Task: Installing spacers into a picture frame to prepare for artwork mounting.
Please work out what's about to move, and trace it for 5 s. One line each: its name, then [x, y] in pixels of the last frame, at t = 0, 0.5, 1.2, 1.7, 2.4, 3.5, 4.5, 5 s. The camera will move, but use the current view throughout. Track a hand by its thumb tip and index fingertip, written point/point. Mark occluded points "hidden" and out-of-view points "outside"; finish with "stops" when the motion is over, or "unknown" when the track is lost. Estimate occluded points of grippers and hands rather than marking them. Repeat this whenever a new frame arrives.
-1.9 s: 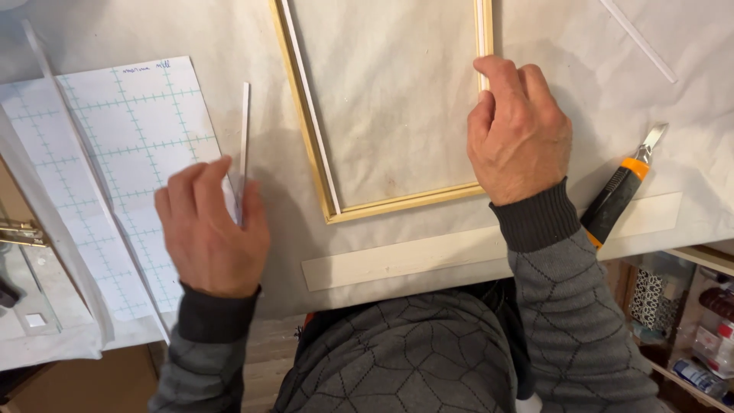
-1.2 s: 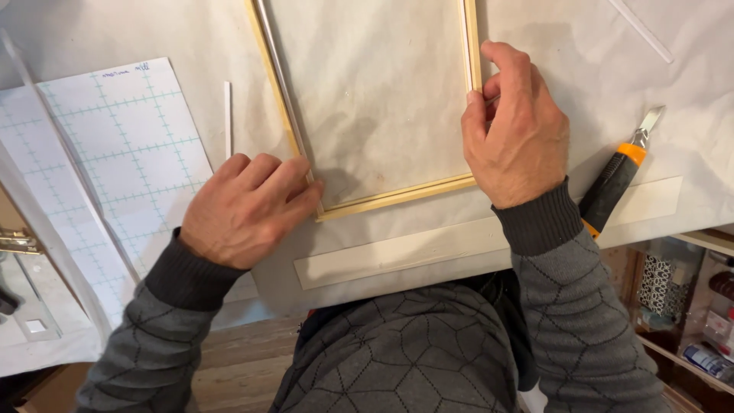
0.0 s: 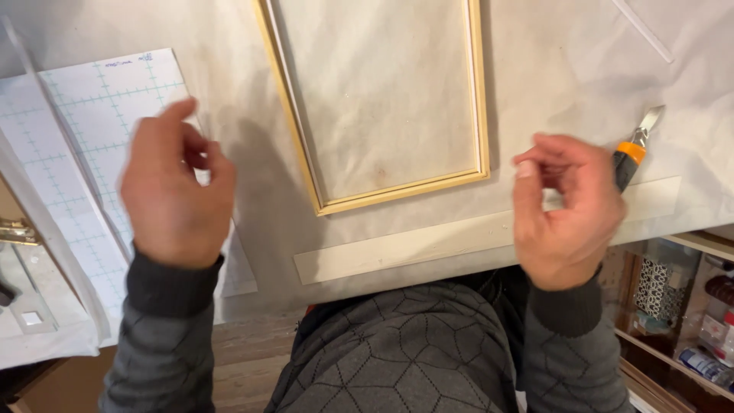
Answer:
thin white spacer strip: [203, 176] [320, 173] [328, 168] [326, 186] [338, 211] [380, 192] [417, 185] [412, 179]
left hand: [208, 149]/[197, 117] [291, 168]/[295, 157] [303, 169]/[304, 157] [324, 191]/[314, 180] [393, 220]/[398, 194] [311, 195]/[316, 183] [411, 206]/[429, 180] [410, 194]/[427, 173]
right hand: [536, 161]/[551, 143] [414, 218]/[416, 179] [442, 193]/[445, 178] [445, 188]/[449, 174] [424, 214]/[424, 195] [452, 174]/[438, 165] [482, 125]/[501, 104] [467, 132]/[485, 115]

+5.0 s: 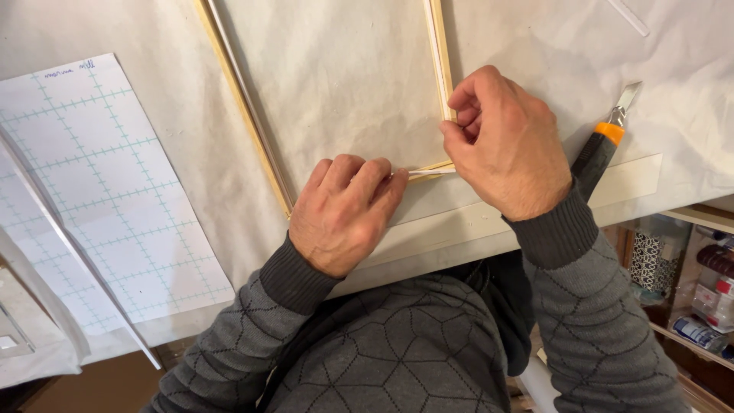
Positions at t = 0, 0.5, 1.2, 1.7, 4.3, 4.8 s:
wooden picture frame with glass: [339, 80] [338, 81] [340, 77] [340, 77] [328, 56] [359, 73]
thin white spacer strip: [390, 176] [383, 178] [369, 182] [367, 184] [458, 159] hidden
left hand: [388, 191]/[404, 169] [381, 192]/[396, 170] [333, 187]/[333, 165] [346, 211]/[337, 194] outside [298, 260]/[315, 222]
right hand: [446, 123]/[462, 104] [443, 124]/[463, 100] [444, 145]/[469, 131] [421, 188]/[423, 173] [445, 209]/[452, 157] outside

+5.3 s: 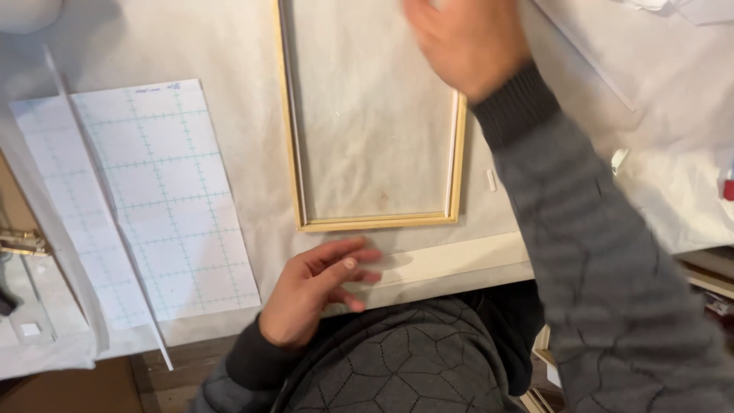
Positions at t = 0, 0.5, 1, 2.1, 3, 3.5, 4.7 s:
wooden picture frame with glass: [384, 106] [370, 97] [371, 101] [372, 105] [377, 109] stops
thin white spacer strip: [579, 52] [579, 52] [579, 52] [579, 52] [413, 196] [375, 218] [440, 197]
black and orange utility knife: [617, 166] [617, 166] [617, 166] [617, 166] [617, 166] [617, 166] [594, 202]
left hand: [340, 252]/[356, 232] [291, 92]/[273, 67] [294, 183]/[278, 151] [302, 209]/[279, 162] [304, 205]/[284, 163] [305, 205]/[283, 162] [427, 212]/[427, 198]

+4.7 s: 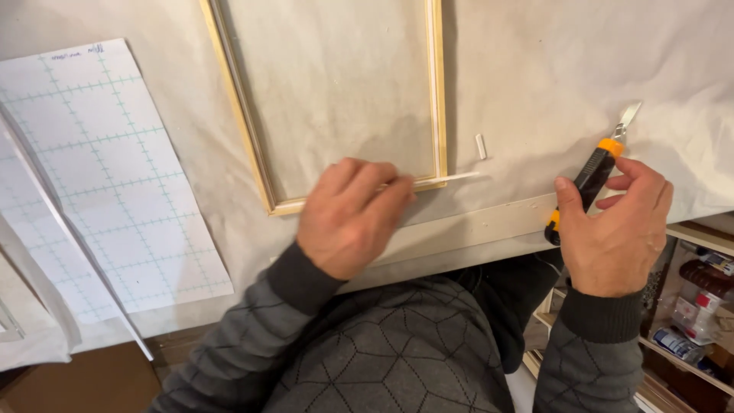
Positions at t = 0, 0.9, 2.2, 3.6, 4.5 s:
thin white spacer strip: [404, 185] [384, 184] [383, 184] [356, 194] [363, 207]
black and orange utility knife: [593, 176] [450, 244] [445, 246] [448, 254] [534, 138]
short white spacer offcut: hidden hidden hidden [451, 172] [444, 203]
left hand: [405, 194]/[403, 179] [432, 186]/[418, 180] [430, 186]/[418, 181] [430, 190]/[418, 182] [433, 210]/[424, 195]
right hand: [558, 187]/[621, 164] [432, 255]/[455, 236] [427, 259]/[451, 243] [433, 258]/[457, 252] [449, 196]/[441, 179]

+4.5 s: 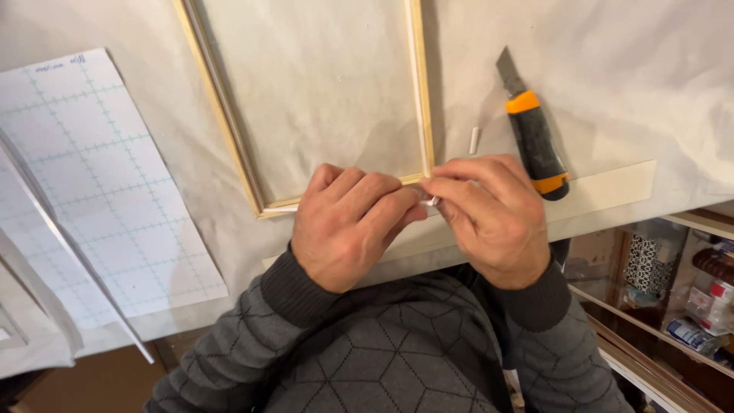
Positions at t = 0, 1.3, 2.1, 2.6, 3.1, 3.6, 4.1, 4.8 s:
thin white spacer strip: [346, 206] [329, 242] [382, 272] [430, 301] [410, 306] [416, 294] [324, 251] [266, 168]
black and orange utility knife: [531, 128] [531, 128] [583, 276] [522, 337] [527, 335] [521, 332] [591, 301] [660, 42]
short white spacer offcut: [436, 200] [622, 122] stops
left hand: [422, 208]/[412, 193] [357, 240]/[355, 219] [428, 285]/[434, 263] [452, 313]/[464, 300] [461, 321]/[472, 307] [461, 304]/[468, 291] [207, 216]/[223, 217] [120, 161]/[101, 144]
right hand: [441, 193]/[430, 176] [561, 165]/[594, 145] [546, 256]/[555, 233] [478, 304]/[463, 298] [481, 297]/[479, 308] [473, 294]/[478, 303] [551, 261]/[551, 272] [650, 54]/[665, 49]

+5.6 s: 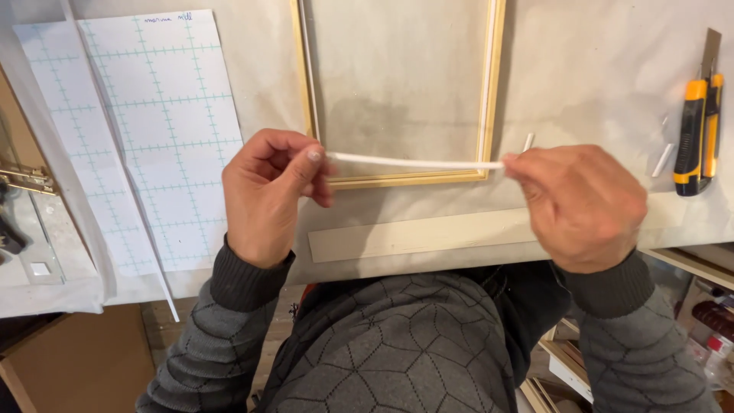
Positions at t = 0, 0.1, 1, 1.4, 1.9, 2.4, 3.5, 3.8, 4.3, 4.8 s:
thin white spacer strip: [413, 163] [428, 166] [399, 185] [394, 184] [392, 188] [397, 187] [393, 188] [393, 186] [390, 184] [398, 185]
left hand: [312, 149]/[311, 149] [306, 149]/[304, 147] [295, 170]/[295, 153] [424, 200]/[444, 180] [460, 193]/[467, 176] [303, 140]/[289, 134] [445, 213]/[450, 195] [437, 211]/[458, 179] [454, 196]/[459, 177] [415, 213]/[421, 192]
right hand: [509, 171]/[514, 160] [517, 162]/[521, 152] [471, 186]/[471, 171] [480, 195]/[479, 165] [478, 190]/[479, 172] [532, 179]/[550, 170] [495, 181]/[510, 175] [500, 177]/[511, 172] [499, 178]/[509, 172] [510, 172]/[537, 142]

